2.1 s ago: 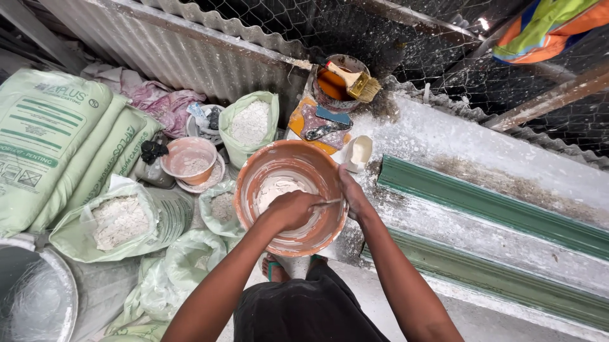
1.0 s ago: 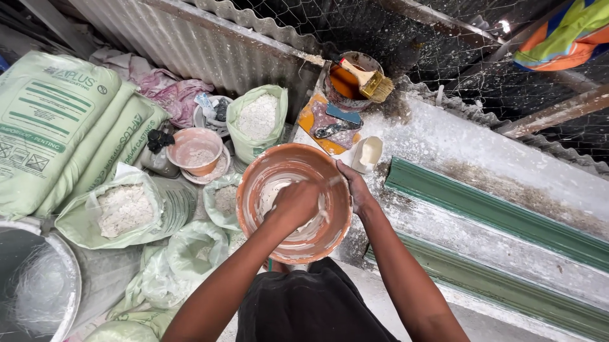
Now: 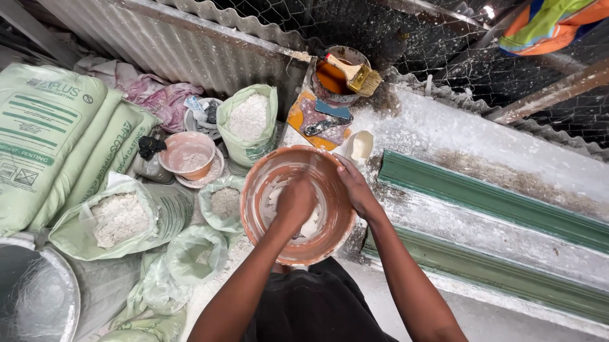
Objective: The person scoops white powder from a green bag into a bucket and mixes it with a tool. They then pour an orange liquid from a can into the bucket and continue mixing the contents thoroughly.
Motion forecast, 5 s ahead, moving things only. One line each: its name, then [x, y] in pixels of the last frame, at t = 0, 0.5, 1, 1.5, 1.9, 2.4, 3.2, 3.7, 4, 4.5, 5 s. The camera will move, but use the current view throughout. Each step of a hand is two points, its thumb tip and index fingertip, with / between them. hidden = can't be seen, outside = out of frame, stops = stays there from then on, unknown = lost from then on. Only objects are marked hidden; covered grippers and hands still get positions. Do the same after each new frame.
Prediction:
large orange plastic bucket: [298, 205] [300, 209] [294, 211] [293, 214] [294, 217] [289, 215] stops
purple-handled putty knife: [307, 174] [320, 182] [326, 210] [325, 206] [323, 200] [310, 193] [314, 197] [299, 183] [299, 182] [301, 183] [317, 203]
left hand: [306, 188]/[302, 174] [319, 197]/[325, 189] [319, 219]/[327, 214] [319, 218]/[325, 211] [317, 210]/[324, 207] [305, 198]/[309, 184] [310, 208]/[315, 197] [296, 195]/[294, 185] [295, 194]/[294, 186] [301, 196]/[301, 188] [306, 204]/[316, 202]
right hand: [337, 170]/[333, 156] [347, 182]/[341, 169] [341, 181]/[345, 169] [336, 180]/[331, 171] [344, 178]/[334, 174] [348, 180]/[333, 179] stops

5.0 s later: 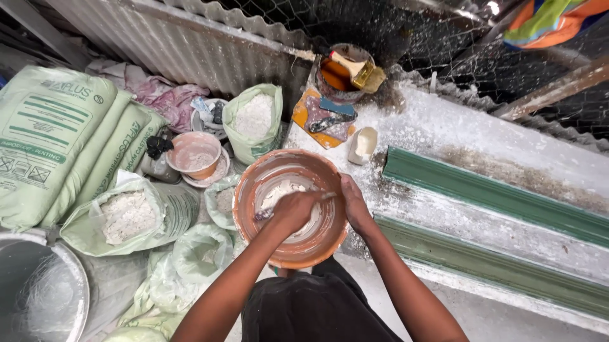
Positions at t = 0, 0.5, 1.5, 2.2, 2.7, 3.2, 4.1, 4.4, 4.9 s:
large orange plastic bucket: [290, 208] [291, 209] [288, 216] [303, 198] [303, 195] [305, 193] [304, 198] stops
purple-handled putty knife: [319, 197] [317, 199] [310, 186] [308, 164] [305, 160] [333, 184] [316, 159] [331, 170] [312, 158]
left hand: [308, 198]/[319, 195] [315, 206]/[318, 209] [307, 199]/[307, 188] [316, 174]/[313, 169] [305, 168]/[302, 165] [331, 186]/[334, 186] [320, 169]/[318, 174] [331, 183]/[332, 181] [319, 170]/[318, 173]
right hand: [346, 174]/[331, 171] [346, 178]/[333, 175] [330, 182]/[329, 169] [346, 160]/[334, 153] [348, 162]/[336, 151] [350, 159]/[339, 151] [354, 155]/[341, 160] [358, 152]/[343, 158] [352, 153]/[338, 159]

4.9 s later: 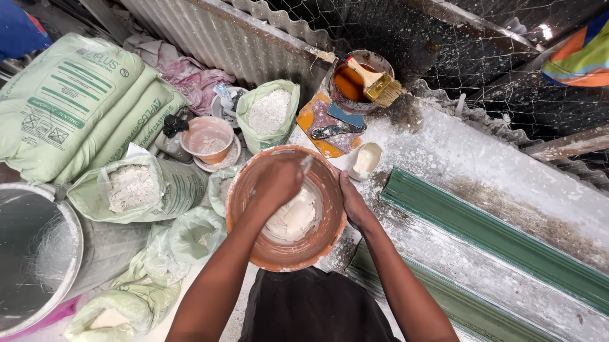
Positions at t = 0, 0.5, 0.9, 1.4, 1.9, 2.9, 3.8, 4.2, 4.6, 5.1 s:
large orange plastic bucket: [286, 208] [282, 209] [276, 209] [275, 210] [269, 207] [295, 194] [277, 199] [275, 197] [271, 197] [262, 201]
purple-handled putty knife: [302, 168] [311, 180] [296, 212] [282, 202] [259, 194] [318, 203] [277, 176] [278, 173] [253, 196] [246, 197]
left hand: [306, 182]/[306, 185] [309, 176]/[307, 177] [311, 189]/[308, 192] [293, 173]/[290, 176] [267, 166]/[264, 170] [313, 215]/[314, 210] [283, 195]/[283, 197] [287, 179]/[287, 184] [276, 185]/[274, 191] [279, 182]/[264, 174]
right hand: [345, 170]/[334, 172] [347, 177]/[329, 173] [339, 178]/[322, 171] [321, 197]/[321, 175] [322, 201]/[321, 178] [338, 167]/[338, 148] [279, 163]/[266, 151] [278, 162]/[264, 151] [270, 161]/[256, 151] [253, 167]/[241, 157]

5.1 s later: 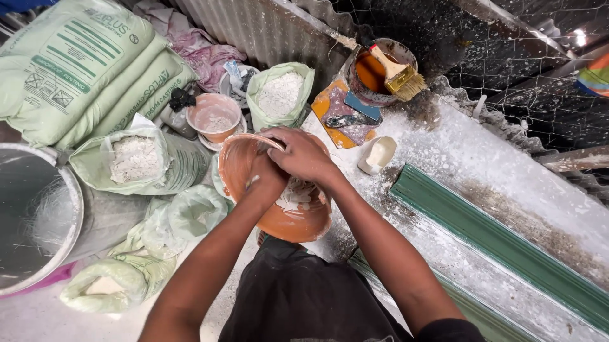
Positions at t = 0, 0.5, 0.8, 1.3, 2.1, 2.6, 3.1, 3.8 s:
large orange plastic bucket: [276, 186] [268, 177] [258, 175] [250, 163] [242, 161] [245, 162] [246, 161] [253, 155]
purple-handled putty knife: [255, 180] hidden hidden hidden hidden [221, 149] [222, 147] [219, 137]
left hand: [290, 168]/[275, 158] [284, 156]/[282, 159] [277, 161]/[274, 161] [280, 156]/[281, 161] [275, 164]/[288, 150] [265, 149]/[263, 147] [255, 152]/[253, 155] [260, 136]/[262, 134]
right hand: [271, 150]/[259, 139] [270, 149]/[260, 135] [262, 138]/[258, 124] [252, 125]/[261, 115] [242, 123]/[246, 119] [252, 122]/[257, 115] [257, 126]/[263, 117] [269, 123]/[270, 113]

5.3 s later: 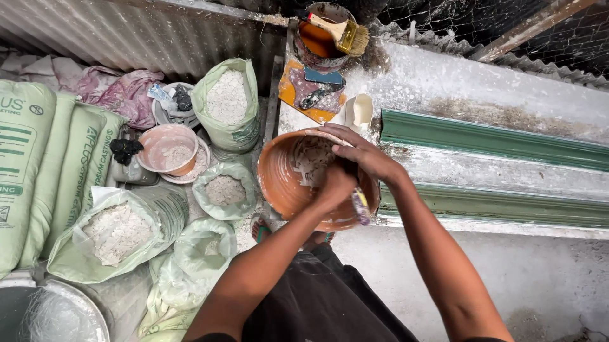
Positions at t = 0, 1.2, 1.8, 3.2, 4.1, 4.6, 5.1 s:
large orange plastic bucket: [317, 180] [321, 176] [319, 175] [317, 177] [313, 174] [310, 168] [306, 172]
purple-handled putty knife: [358, 198] [339, 222] [347, 225] [319, 192] [314, 202] [311, 207] [284, 208]
left hand: [350, 180]/[349, 185] [349, 208]/[343, 217] [356, 208]/[352, 220] [341, 173]/[335, 175] [343, 179]/[331, 170] [315, 188]/[309, 188] [314, 174]/[306, 178]
right hand: [333, 152]/[322, 130] [342, 152]/[332, 126] [341, 148]/[333, 123] [326, 150]/[318, 127] [315, 144]/[304, 124] [310, 140]/[300, 119] [311, 140]/[301, 120]

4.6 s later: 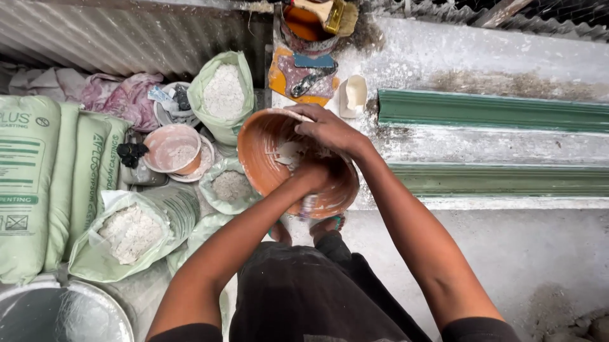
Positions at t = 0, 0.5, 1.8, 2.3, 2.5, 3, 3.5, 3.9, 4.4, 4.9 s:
large orange plastic bucket: [298, 163] [294, 167] [296, 159] [294, 157] [298, 164] [331, 184] [314, 154] [330, 179] [312, 179] [313, 178]
purple-handled putty knife: [308, 201] [282, 205] [277, 152] [292, 222] [269, 205] [314, 213] [312, 198] [328, 186] [356, 183] [334, 208]
left hand: [310, 182]/[306, 182] [309, 168]/[301, 172] [294, 174]/[288, 178] [319, 186]/[315, 191] [290, 168]/[286, 177] [333, 204]/[327, 207] [329, 173]/[327, 172] [324, 191]/[323, 192] [341, 162]/[342, 159] [347, 196]/[337, 198]
right hand: [294, 135]/[284, 114] [296, 134]/[286, 114] [294, 122]/[286, 102] [299, 124]/[291, 103] [314, 138]/[307, 116] [347, 159]/[335, 132] [355, 162]/[367, 148] [360, 149]/[355, 114] [330, 147]/[319, 127] [331, 146]/[324, 121]

